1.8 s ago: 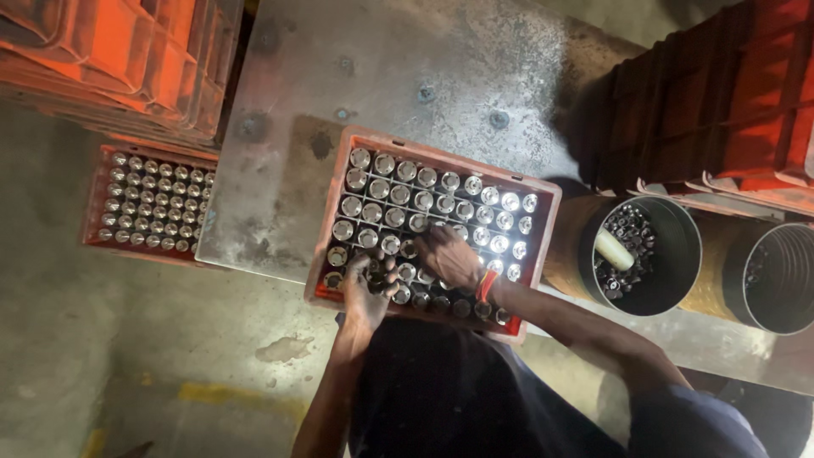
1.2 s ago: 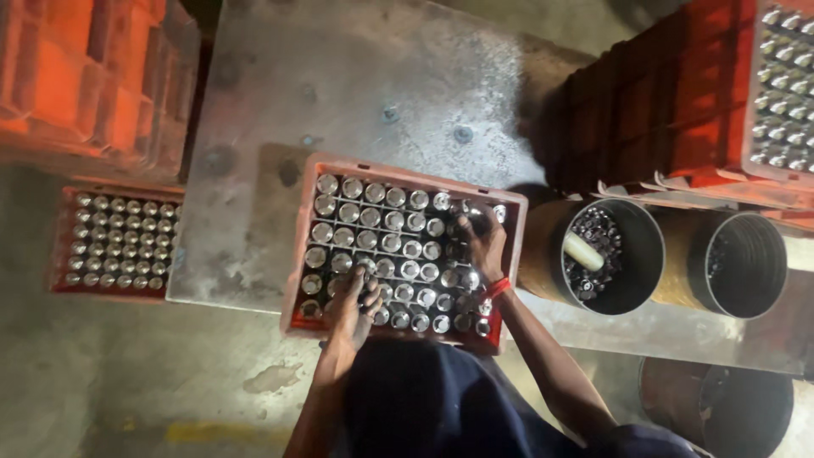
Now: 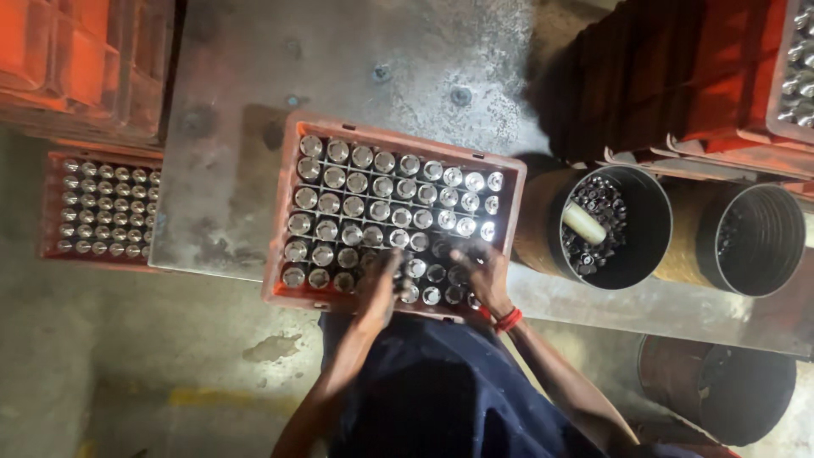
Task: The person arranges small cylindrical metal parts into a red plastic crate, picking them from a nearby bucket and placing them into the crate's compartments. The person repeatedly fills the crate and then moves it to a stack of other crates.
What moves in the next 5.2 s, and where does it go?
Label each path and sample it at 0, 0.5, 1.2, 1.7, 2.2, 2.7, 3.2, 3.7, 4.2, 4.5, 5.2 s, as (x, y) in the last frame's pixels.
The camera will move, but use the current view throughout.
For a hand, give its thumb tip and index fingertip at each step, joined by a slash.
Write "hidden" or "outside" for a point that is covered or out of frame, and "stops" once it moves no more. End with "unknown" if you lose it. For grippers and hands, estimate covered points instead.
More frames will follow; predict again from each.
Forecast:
handful of small dark metal parts: (399, 276) (400, 267) (398, 261) (402, 248) (415, 244) (398, 256) (432, 268) (408, 275) (415, 269) (414, 272) (413, 261)
left hand: (396, 254)/(404, 257) (408, 252)/(417, 245) (396, 239)/(408, 234) (388, 235)/(402, 231) (409, 224)/(421, 234) (393, 228)/(400, 229) (437, 253)/(442, 264) (414, 251)/(418, 258) (406, 247)/(416, 251) (417, 244)/(422, 253) (414, 238)/(419, 241)
right hand: (450, 258)/(453, 246) (440, 242)/(440, 233) (442, 211)/(443, 205) (454, 208)/(456, 194) (428, 240)/(428, 226) (448, 174)/(451, 167) (451, 255)/(449, 242) (451, 269)/(449, 258) (470, 257)/(466, 247) (453, 245)/(453, 233) (453, 221)/(453, 213)

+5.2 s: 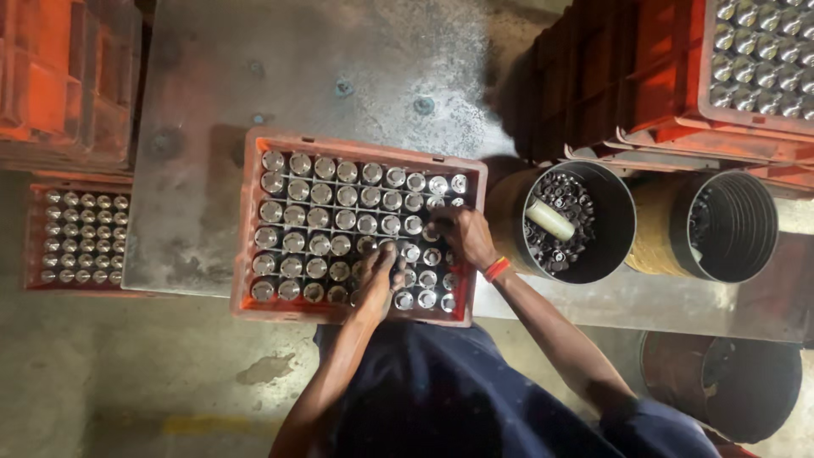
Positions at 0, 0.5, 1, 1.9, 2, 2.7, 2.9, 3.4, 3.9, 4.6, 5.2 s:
handful of small dark metal parts: (393, 270) (403, 256) (405, 245) hidden hidden hidden hidden hidden (414, 278) (396, 277) (402, 275)
left hand: (392, 246)/(398, 249) (403, 246)/(405, 235) (407, 234)/(407, 232) (376, 255)/(382, 256) (384, 258)/(389, 260) (388, 303)/(395, 299) (387, 293)/(394, 291) (397, 268)/(399, 270) (406, 254)/(423, 262) (392, 250)/(398, 266) (403, 247)/(408, 255)
right hand: (429, 228)/(429, 219) (441, 209)/(439, 199) (422, 239)/(409, 232) (528, 228)/(528, 219) (524, 246)/(515, 223) (531, 219)/(526, 212) (537, 213)/(535, 209) (537, 223)/(525, 226) (411, 270)/(416, 258) (450, 283)/(444, 273) (451, 272)/(455, 259)

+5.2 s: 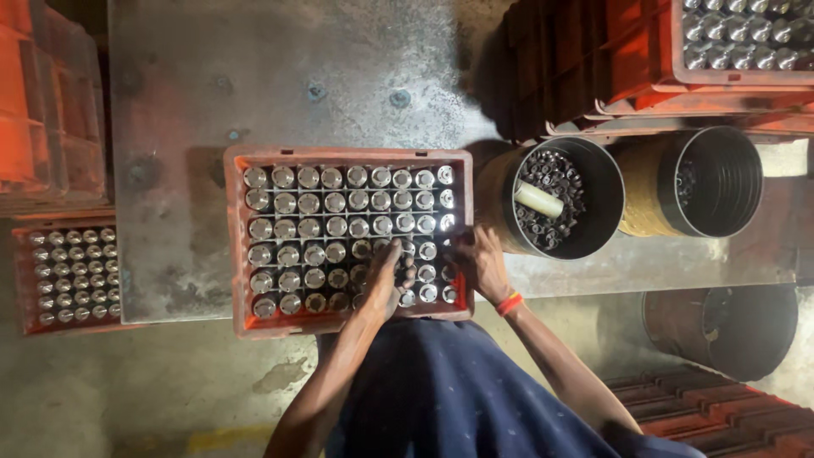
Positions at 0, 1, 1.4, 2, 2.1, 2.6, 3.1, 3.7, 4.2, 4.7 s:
cream plastic rod: (538, 200) (538, 200) (538, 200) (538, 200) (538, 200) (538, 200) (538, 200) (539, 198) (572, 207) (467, 280)
handful of small dark metal parts: (401, 270) (403, 263) (405, 251) (416, 256) (408, 256) (389, 254) hidden hidden hidden hidden
left hand: (398, 243)/(405, 249) (404, 237)/(413, 239) (399, 230)/(408, 234) (414, 235)/(424, 233) (409, 236)/(419, 236) (376, 233)/(392, 238) (325, 249)/(317, 238) (266, 216)/(257, 230) (258, 204)/(252, 213) (246, 200)/(243, 209)
right hand: (449, 260)/(451, 247) (446, 217)/(449, 208) (453, 213)/(451, 204) (422, 240)/(417, 229) (440, 209)/(440, 202) (451, 159)/(467, 157) (533, 211)/(521, 207) (540, 201)/(555, 186) (586, 201)/(622, 173) (456, 273)/(487, 233)

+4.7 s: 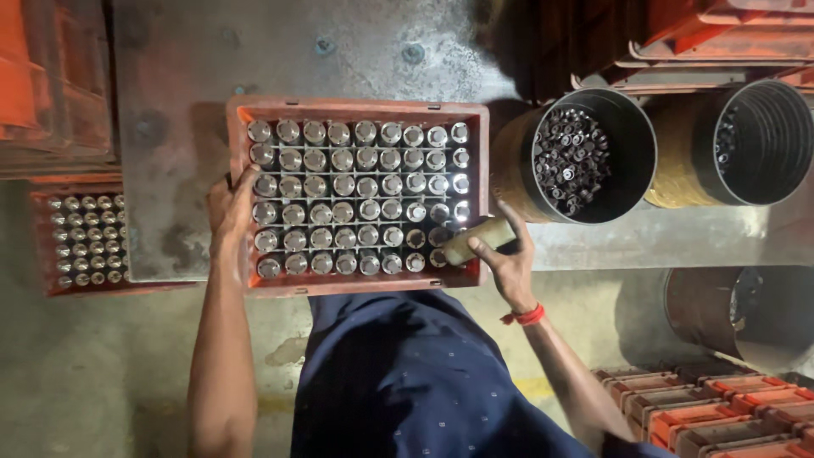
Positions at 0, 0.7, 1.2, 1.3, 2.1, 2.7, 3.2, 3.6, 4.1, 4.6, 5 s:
cream plastic rod: (481, 239) (481, 238) (478, 182) (514, 153) (457, 120) (470, 132) (463, 162) (439, 207) (450, 224) (459, 246) (470, 245)
left hand: (255, 163)/(252, 174) (254, 176)/(245, 186) (256, 175)/(250, 189) (258, 176)/(252, 192) (270, 175)/(264, 197) (275, 171)/(269, 191) (275, 171)/(267, 190) (275, 168)/(265, 187) (274, 163)/(261, 182) stops
right hand: (469, 241)/(503, 199) (472, 246)/(478, 226) (476, 180)/(487, 154) (486, 164)/(496, 144) (453, 126)/(464, 91) (458, 143)/(480, 112) (457, 172)/(472, 145) (438, 217)/(446, 193) (447, 236)/(458, 217) (450, 256)/(456, 236) (470, 255)/(486, 231)

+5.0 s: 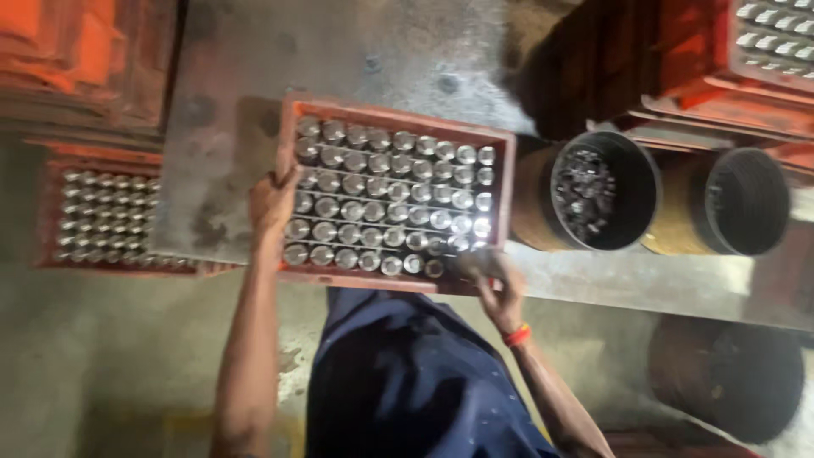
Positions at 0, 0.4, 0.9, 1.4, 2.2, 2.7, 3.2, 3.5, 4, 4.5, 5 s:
cream plastic rod: (478, 265) (454, 231) (432, 238) (451, 194) (458, 159) (459, 133) (465, 132) (407, 113) (385, 149) (381, 177) (380, 205)
left hand: (304, 163)/(290, 178) (306, 202)/(276, 192) (288, 214)/(268, 213) (285, 215)/(271, 216) (288, 217)/(278, 222) (288, 218)/(280, 222) (287, 220)/(283, 222) stops
right hand: (475, 277)/(493, 255) (440, 252)/(450, 228) (421, 250)/(427, 228) (442, 203)/(459, 180) (443, 166)/(464, 143) (447, 143)/(466, 116) (458, 131)/(483, 100) (389, 123)/(401, 91) (377, 161)/(377, 134) (377, 192)/(376, 165) (376, 223)/(371, 199)

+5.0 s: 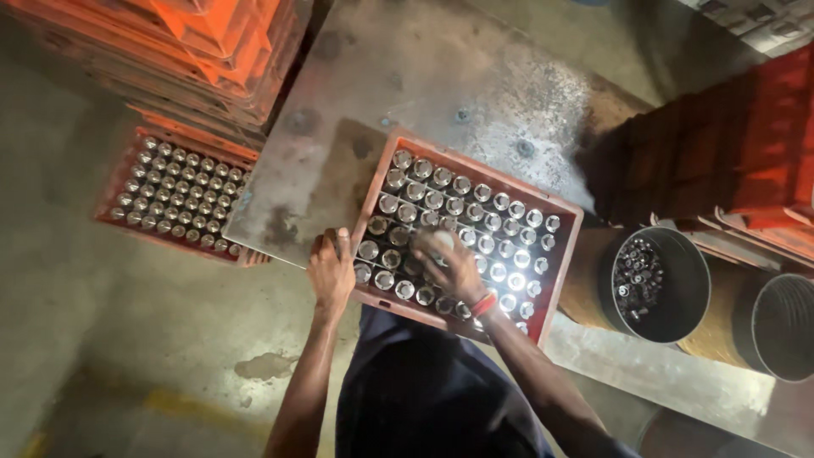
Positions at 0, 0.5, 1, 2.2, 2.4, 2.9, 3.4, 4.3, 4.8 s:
cream plastic rod: (435, 243) (428, 269) (426, 290) (398, 242) (385, 277) (420, 232) (443, 198) (420, 159) (455, 158)
right hand: (427, 259)/(430, 236) (426, 282)/(429, 264) (419, 302)/(421, 285) (388, 255)/(393, 238) (379, 293)/(376, 277) (412, 237)/(419, 219) (429, 210)/(444, 184) (420, 154)/(425, 139) (446, 157)/(463, 131)

